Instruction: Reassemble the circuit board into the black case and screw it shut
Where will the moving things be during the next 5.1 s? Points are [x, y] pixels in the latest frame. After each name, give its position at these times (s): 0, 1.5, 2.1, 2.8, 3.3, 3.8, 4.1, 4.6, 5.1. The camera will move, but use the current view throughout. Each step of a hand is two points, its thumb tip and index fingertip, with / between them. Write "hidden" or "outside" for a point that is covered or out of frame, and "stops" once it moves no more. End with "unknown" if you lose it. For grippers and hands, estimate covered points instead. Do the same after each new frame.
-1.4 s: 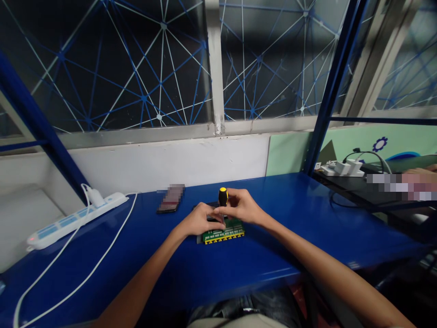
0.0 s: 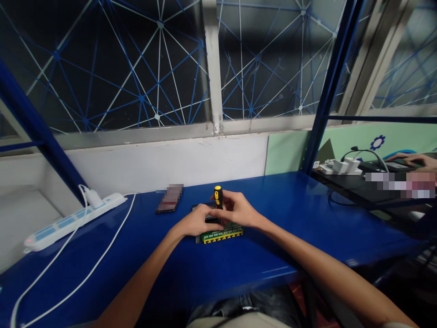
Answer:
black and yellow screwdriver: [219, 200] [223, 202] [222, 201] [222, 200] [225, 195] [247, 173] [258, 170] [230, 180] [208, 193]
left hand: [225, 229]/[224, 226] [224, 228]/[224, 226] [225, 229]/[224, 226] [225, 229]/[225, 226] [226, 228]/[226, 226] [233, 215]/[233, 214] [249, 210]/[250, 209] [219, 206]/[220, 205] [209, 218]/[210, 218]
right hand: [213, 214]/[214, 207] [212, 215]/[212, 206] [212, 214]/[212, 206] [212, 211]/[212, 206] [215, 201]/[215, 201] [239, 172]/[239, 175] [250, 166]/[253, 172] [221, 179]/[227, 187] [198, 196]/[209, 203]

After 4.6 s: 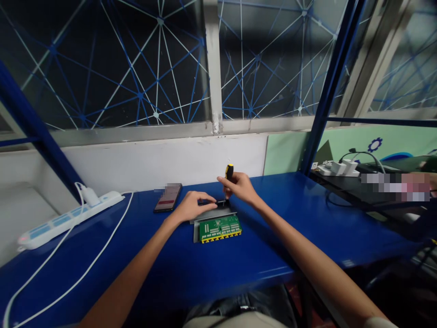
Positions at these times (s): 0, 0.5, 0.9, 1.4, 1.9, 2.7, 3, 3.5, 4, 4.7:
black and yellow screwdriver: [228, 179] [206, 193] stops
left hand: [217, 206]/[218, 205] [207, 217]/[208, 217] stops
right hand: [219, 179]/[225, 187] [196, 195]/[208, 203] [195, 198]/[209, 204] [196, 201]/[205, 203] [195, 206]/[204, 206] [196, 204]/[202, 206] stops

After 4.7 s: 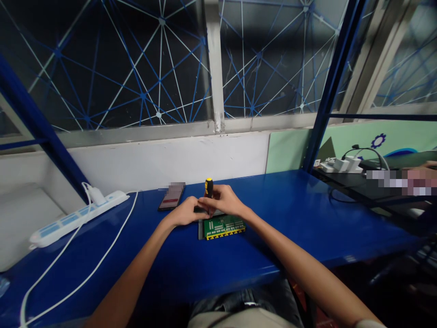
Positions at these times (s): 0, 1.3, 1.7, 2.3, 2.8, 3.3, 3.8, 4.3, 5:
black and yellow screwdriver: [209, 193] [213, 187] [215, 185] [237, 171] [245, 166] [246, 166] [247, 188] stops
green circuit board with yellow ports: [223, 226] [223, 226] [223, 226] [223, 226] [223, 226] [223, 226] [223, 226] [223, 226] [221, 200]
left hand: [210, 218]/[212, 216] [211, 218]/[213, 214] [211, 215]/[213, 216] [214, 213]/[217, 213] [234, 209]/[237, 210] [243, 205]/[245, 206] [214, 228]/[214, 219] [217, 241]/[217, 221] [210, 209]/[212, 193]
right hand: [201, 200]/[207, 203] [204, 193]/[209, 198] [207, 191]/[212, 196] [228, 173]/[233, 180] [237, 166]/[244, 175] [240, 167]/[247, 174] [244, 191]/[250, 192] [241, 195]/[252, 197] [232, 199]/[234, 187]

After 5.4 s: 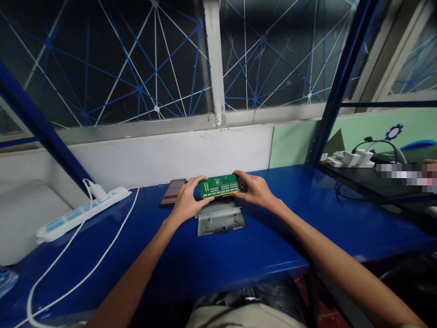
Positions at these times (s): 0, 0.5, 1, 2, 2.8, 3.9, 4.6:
left hand: [211, 197]/[209, 180] [208, 197]/[204, 177] [208, 200]/[206, 181] [204, 189]/[201, 206] [203, 188]/[197, 207] [205, 193]/[201, 211] [207, 193]/[201, 211]
right hand: [234, 193]/[233, 175] [232, 194]/[233, 175] [229, 192]/[231, 175] [235, 178]/[239, 192] [232, 183]/[228, 182] [231, 182]/[236, 193] [232, 180]/[237, 194]

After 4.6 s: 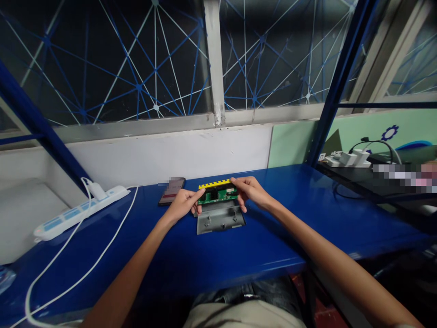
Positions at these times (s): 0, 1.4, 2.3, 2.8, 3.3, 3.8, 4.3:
green circuit board with yellow ports: [218, 191] [216, 190] [223, 216] [223, 221] stops
left hand: [206, 192]/[201, 209] [201, 183]/[198, 203] [212, 235]/[214, 211] [211, 242]/[214, 214] [216, 241]/[220, 212] [223, 232]/[222, 213] [223, 219]/[220, 209]
right hand: [231, 179]/[236, 193] [232, 179]/[235, 194] [243, 224]/[236, 205] [242, 231]/[236, 209] [242, 231]/[236, 209] [239, 184]/[243, 180] [245, 191]/[247, 187]

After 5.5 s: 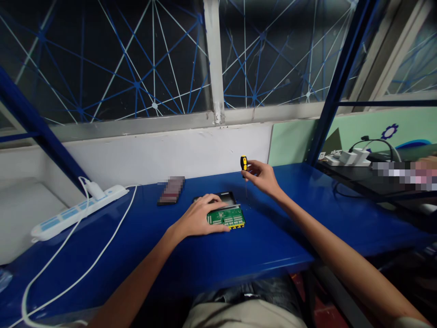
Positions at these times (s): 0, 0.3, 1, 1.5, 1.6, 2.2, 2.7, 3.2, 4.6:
black and yellow screwdriver: [244, 170] [243, 175] [242, 176] [240, 174] [238, 175] [233, 179] [234, 179] [238, 179] [236, 182]
left hand: [229, 231]/[229, 206] [231, 238]/[232, 213] [231, 232]/[232, 209] [230, 217]/[231, 211] [230, 217]/[231, 212] [228, 214]/[227, 216] [227, 209]/[227, 213] [223, 203]/[226, 210] [237, 203]/[238, 203]
right hand: [243, 173]/[242, 165] [242, 177]/[240, 169] [240, 179]/[239, 171] [239, 174]/[240, 170] [237, 176]/[239, 172] [232, 181]/[235, 176] [233, 182]/[236, 176] [236, 182]/[236, 174] [233, 188]/[232, 168]

